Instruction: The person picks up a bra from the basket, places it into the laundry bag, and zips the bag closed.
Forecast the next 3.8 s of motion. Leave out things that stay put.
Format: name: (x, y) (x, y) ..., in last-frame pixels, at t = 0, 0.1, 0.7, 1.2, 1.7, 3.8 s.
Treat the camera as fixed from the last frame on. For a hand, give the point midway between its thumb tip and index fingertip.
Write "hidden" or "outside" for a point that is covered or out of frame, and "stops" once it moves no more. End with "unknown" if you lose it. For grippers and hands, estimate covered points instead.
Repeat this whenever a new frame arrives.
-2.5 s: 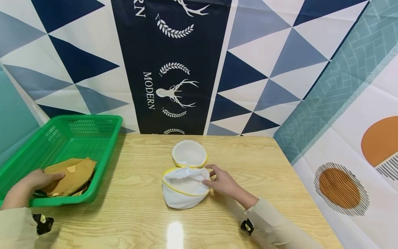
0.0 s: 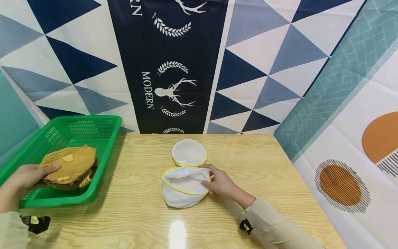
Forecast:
mustard yellow bra: hidden hidden hidden (70, 157) (72, 154) (93, 148)

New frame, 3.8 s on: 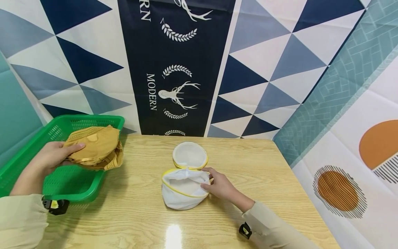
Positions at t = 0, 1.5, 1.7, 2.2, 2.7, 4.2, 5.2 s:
mustard yellow bra: (96, 147) (110, 146) (112, 146) (117, 146) (123, 147) (142, 150) (156, 153)
left hand: (91, 148) (106, 145) (107, 144) (112, 145) (118, 146) (137, 147) (150, 149)

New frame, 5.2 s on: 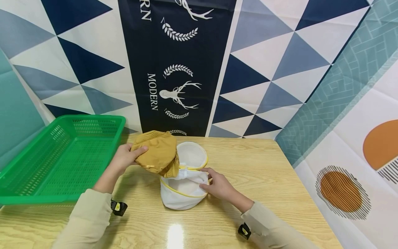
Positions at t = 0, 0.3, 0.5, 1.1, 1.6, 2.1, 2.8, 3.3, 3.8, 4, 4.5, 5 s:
mustard yellow bra: (157, 153) (159, 154) (161, 155) (169, 157) (174, 159) (176, 161) (179, 170) (180, 172) (180, 174) (180, 175) (180, 179) (180, 180)
white mesh laundry bag with yellow trim: (185, 185) (185, 186) (185, 186) (185, 188) (184, 190) (184, 192) (182, 198) stops
left hand: (151, 149) (154, 149) (156, 149) (164, 150) (168, 152) (170, 153) (175, 160) (176, 163) (176, 166) (179, 164) (180, 167) (179, 169)

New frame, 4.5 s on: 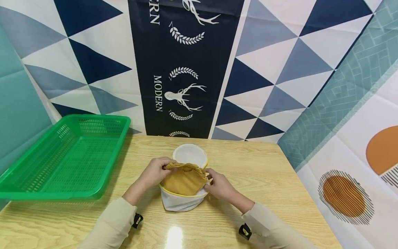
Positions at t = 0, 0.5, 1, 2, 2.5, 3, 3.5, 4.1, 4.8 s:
left hand: (184, 168) (183, 169) (181, 171) (172, 160) (168, 165) (168, 167) (172, 170) stops

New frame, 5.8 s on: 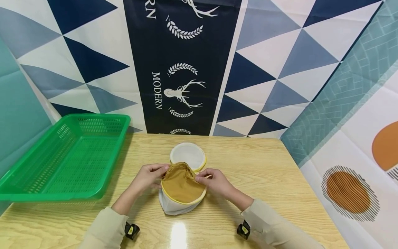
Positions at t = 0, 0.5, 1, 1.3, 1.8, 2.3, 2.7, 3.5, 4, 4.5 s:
left hand: (175, 167) (176, 172) (177, 172) (177, 168) (180, 175) (179, 177) (178, 179) (179, 172) stops
right hand: (202, 179) (204, 178) (203, 181) (203, 181) (204, 174) (205, 174) (198, 177) (199, 182) (196, 176) (193, 182)

